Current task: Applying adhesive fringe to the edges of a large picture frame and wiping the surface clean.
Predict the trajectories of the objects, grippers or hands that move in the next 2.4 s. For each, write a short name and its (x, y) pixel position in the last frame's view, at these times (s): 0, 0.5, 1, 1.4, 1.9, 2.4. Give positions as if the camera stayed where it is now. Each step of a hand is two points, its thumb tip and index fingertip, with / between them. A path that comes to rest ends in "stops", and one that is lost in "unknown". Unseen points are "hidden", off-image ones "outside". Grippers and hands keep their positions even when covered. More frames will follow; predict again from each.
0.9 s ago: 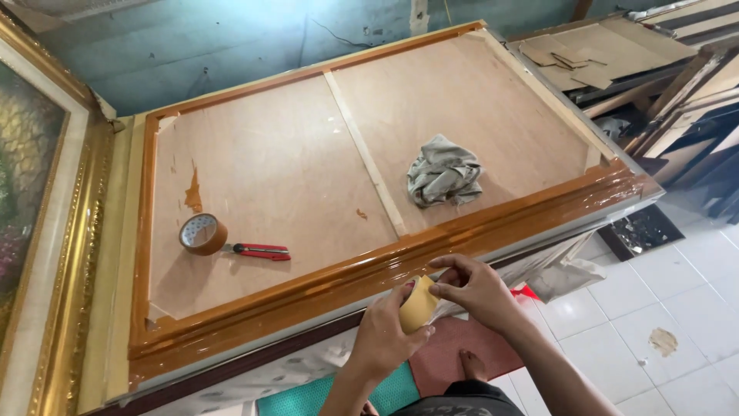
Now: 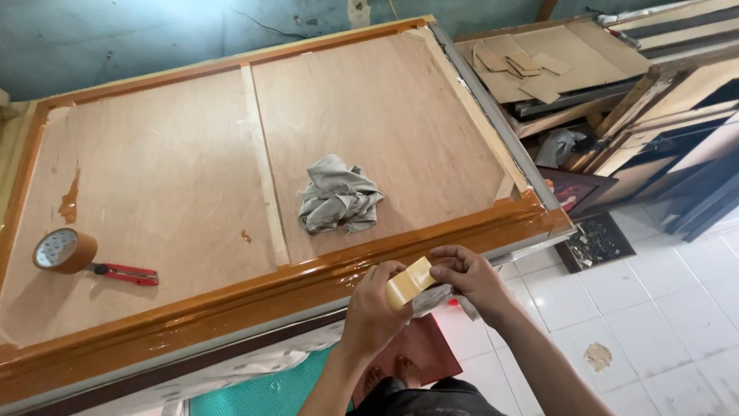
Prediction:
yellow adhesive tape roll: (406, 285) (445, 268) (490, 254) (485, 253) stops
left hand: (412, 302)/(405, 272) (450, 286)/(448, 249) (490, 273)/(498, 250) (500, 263)/(498, 247) (498, 254)/(489, 245) (497, 256)/(490, 251)
right hand: (431, 271)/(430, 257) (476, 254)/(483, 237) (571, 224)/(573, 212) (586, 216)/(588, 205) (581, 223)/(586, 211) (578, 222)/(585, 209)

